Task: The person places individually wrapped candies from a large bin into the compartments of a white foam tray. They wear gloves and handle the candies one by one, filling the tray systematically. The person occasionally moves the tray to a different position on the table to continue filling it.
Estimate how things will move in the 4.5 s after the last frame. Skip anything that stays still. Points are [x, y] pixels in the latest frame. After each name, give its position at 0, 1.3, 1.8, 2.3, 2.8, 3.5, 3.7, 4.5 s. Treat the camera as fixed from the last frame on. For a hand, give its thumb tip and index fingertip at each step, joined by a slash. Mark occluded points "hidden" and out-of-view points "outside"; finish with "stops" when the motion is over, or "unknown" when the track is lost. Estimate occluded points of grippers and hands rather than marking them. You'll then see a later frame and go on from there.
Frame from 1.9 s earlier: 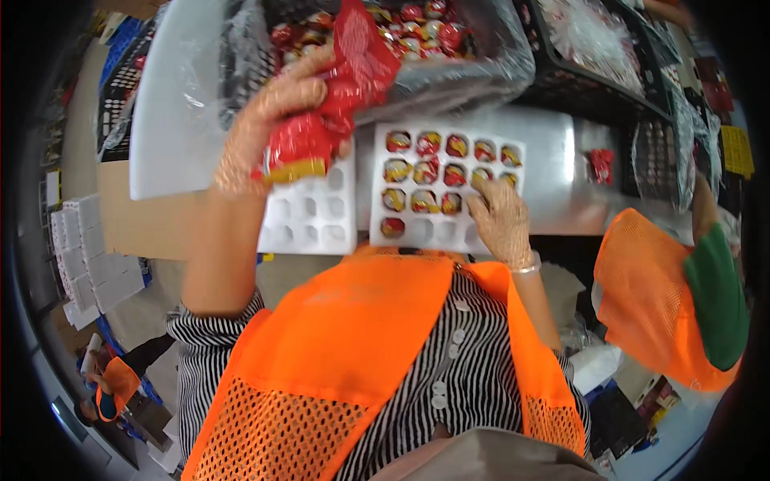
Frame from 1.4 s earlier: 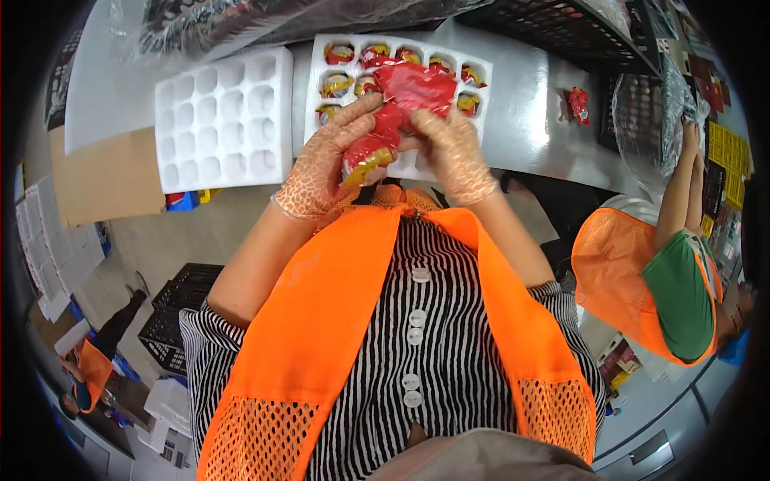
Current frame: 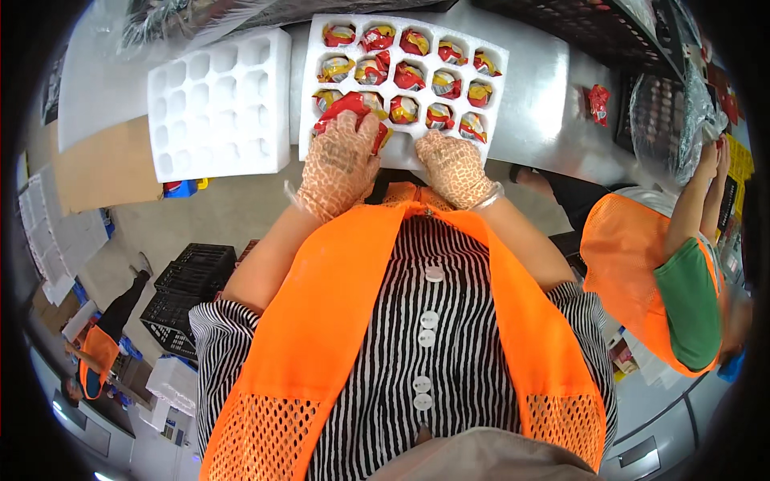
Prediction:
red and yellow wrapped candy: [351, 114] [334, 138] [331, 142] [349, 147] [353, 144] [358, 141] stops
red and yellow wrapped candy: hidden [609, 110] [610, 109] [549, 98] [450, 110] [452, 146] [452, 155] hidden
red and yellow wrapped candy: [598, 102] [598, 102] [598, 102] [550, 88] [452, 85] [401, 133] [408, 159] hidden
left hand: [373, 158]/[370, 119] [354, 153]/[353, 141] [346, 155]/[343, 148] [360, 153]/[357, 140] [435, 81]/[450, 64] [403, 135]/[387, 106] [400, 163]/[395, 131] [392, 154]/[396, 148]
right hand: [430, 162]/[426, 155] [419, 160]/[419, 157] [576, 116]/[591, 105] [525, 107]/[542, 73] [446, 113]/[468, 85] [452, 166]/[458, 147] [463, 173]/[467, 137] [452, 162]/[450, 158]

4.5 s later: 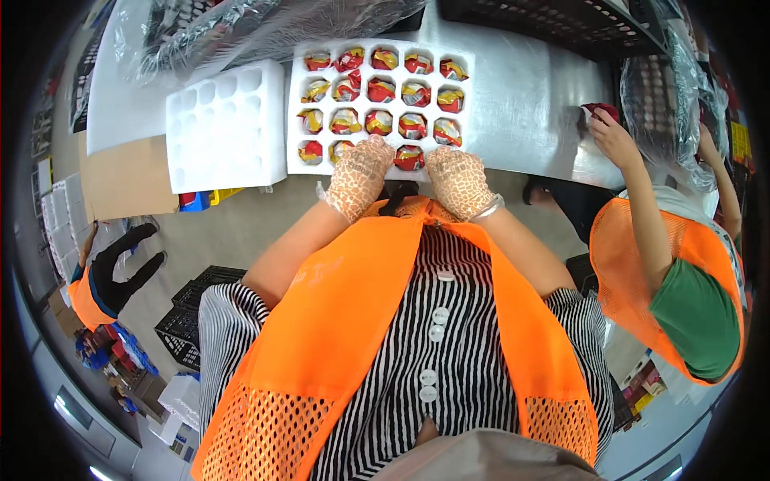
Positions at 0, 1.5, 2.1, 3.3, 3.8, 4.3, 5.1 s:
white foam tray: [380, 108] [146, 258] [139, 191] [131, 190] stops
red and yellow wrapped candy: hidden hidden hidden hidden hidden outside [242, 70]
left hand: [377, 168]/[381, 163] [192, 292]/[191, 259] [151, 220]/[154, 210] unknown
right hand: [435, 172]/[435, 168] [156, 285]/[142, 183] [278, 117]/[295, 95] outside outside outside [379, 56]/[376, 49]

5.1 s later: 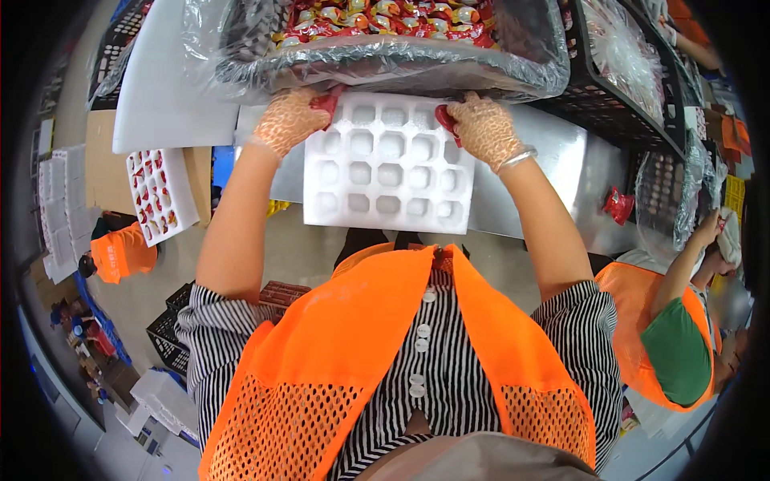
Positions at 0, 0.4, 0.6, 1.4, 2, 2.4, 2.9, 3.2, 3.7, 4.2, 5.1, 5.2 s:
white foam tray: [390, 162] [390, 162] [390, 162] [390, 162] [390, 162] [390, 162] [405, 187] [407, 181] stops
red and yellow wrapped candy: [325, 106] [344, 110] [328, 122] [336, 131] [340, 136] stops
red and yellow wrapped candy: [448, 119] [436, 123] [445, 132] [444, 145] hidden hidden hidden [474, 134] stops
red and yellow wrapped candy: hidden hidden hidden hidden hidden hidden hidden hidden hidden hidden [492, 100] [458, 116]
left hand: [328, 123]/[319, 108] [341, 121]/[330, 111] [328, 134]/[322, 122] [326, 151]/[326, 143] [335, 163]/[340, 158] [317, 112]/[316, 110] [340, 155]/[317, 128] [316, 146]/[314, 129] [316, 10]/outside [318, 11]/outside [299, 16]/[302, 1] [302, 14]/outside
right hand: [458, 125]/[455, 116] [446, 133]/[445, 126] [461, 130]/[451, 112] [453, 156]/[453, 150] [450, 156]/[449, 151] [454, 154]/[450, 147] [466, 147]/[464, 138] [457, 38]/[456, 28] [416, 8]/outside [421, 17]/[407, 8] [508, 96]/[494, 51] [460, 131]/[460, 102]

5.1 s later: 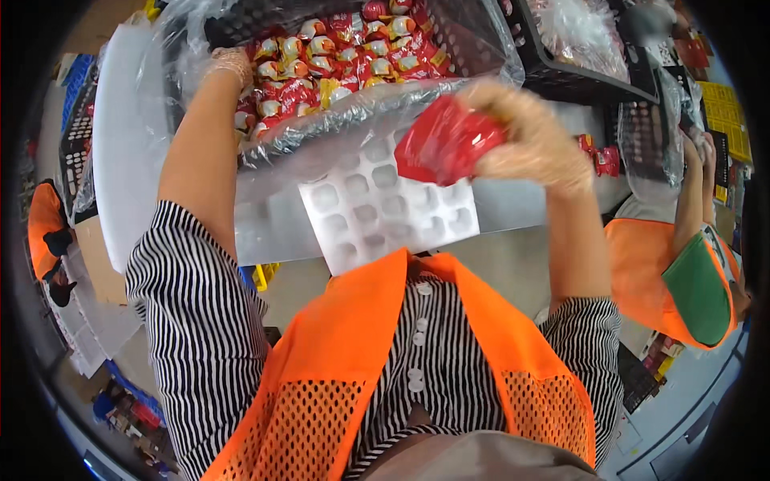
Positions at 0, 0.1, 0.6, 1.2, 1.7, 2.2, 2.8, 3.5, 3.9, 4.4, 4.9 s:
plastic-lined black candy crate: [343, 63] [343, 63] [343, 63] [343, 63] [343, 63] [343, 63] [343, 63] [345, 95] [344, 45] [349, 41] [348, 35]
red and yellow wrapped candy: [448, 142] [421, 147] [409, 159] [402, 154] [399, 158] [400, 161] [402, 163] [407, 164] stops
red and yellow wrapped candy: hidden hidden [269, 33] [342, 190] [349, 181] [347, 183] hidden hidden [348, 175] stops
left hand: [241, 73]/[239, 56] [244, 68]/[241, 52] [264, 40]/[262, 36] [326, 185]/[337, 182] [340, 170]/[323, 167] [351, 196]/[339, 185] [359, 198]/[360, 192] [308, 231]/[310, 207] [294, 166]/[298, 141] [310, 155]/[305, 118] [318, 162]/[303, 122]
right hand: [462, 137]/[438, 86] [426, 163]/[420, 132] [417, 173]/[414, 163] [412, 174]/[401, 163] [408, 179]/[397, 163] [409, 180]/[402, 166] [415, 181]/[406, 169] [437, 191]/[433, 173] [423, 138]/[413, 116] [396, 134]/[399, 91] [396, 144]/[394, 90]

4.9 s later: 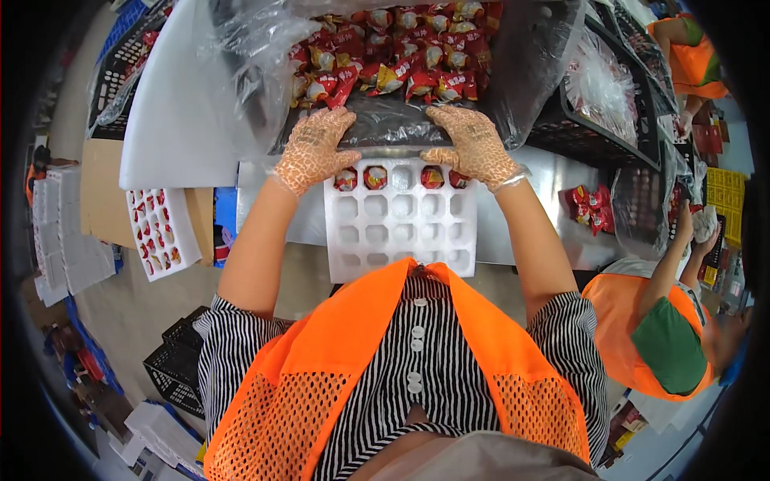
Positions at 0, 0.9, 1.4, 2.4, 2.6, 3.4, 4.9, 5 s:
plastic-lined black candy crate: [403, 54] [386, 31] [399, 80] stops
red and yellow wrapped candy: hidden hidden hidden hidden hidden [329, 190] [346, 199] [346, 199]
left hand: [351, 155]/[348, 116] outside [143, 36]/[155, 33] outside [365, 2]/outside [320, 199]/[328, 192] outside outside
right hand: [425, 156]/[434, 109] outside outside [423, 186]/[416, 168] [408, 187]/[404, 177] [404, 176]/[403, 172] [362, 8]/outside [387, 4]/outside

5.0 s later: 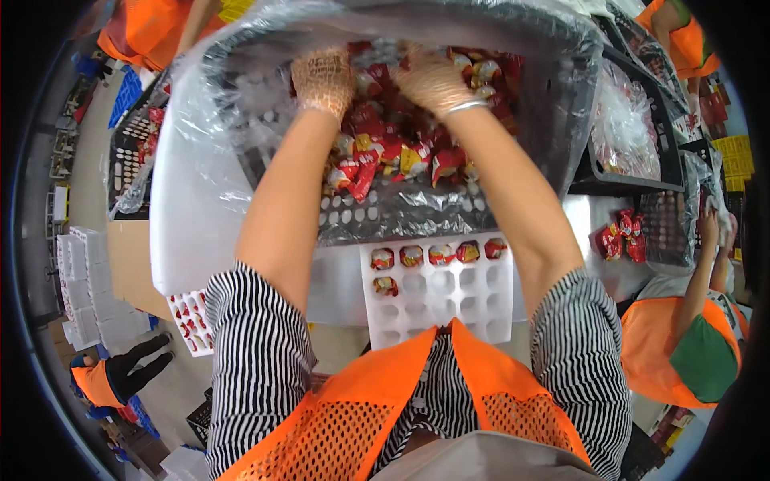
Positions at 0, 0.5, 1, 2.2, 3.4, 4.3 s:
red and yellow wrapped candy: hidden [483, 274] [484, 269] hidden hidden [497, 265]
red and yellow wrapped candy: hidden hidden [395, 254] hidden [407, 278] [407, 278]
left hand: [350, 63]/[338, 44] [344, 54]/[333, 46] [395, 271]/[389, 245] [410, 282]/[411, 275] [303, 62]/[299, 45] [391, 221]/[388, 218]
right hand: [390, 70]/[402, 40] [498, 293]/[501, 267] [500, 286]/[499, 262] [486, 279]/[487, 271] [479, 288]/[476, 265] [461, 279]/[461, 277]

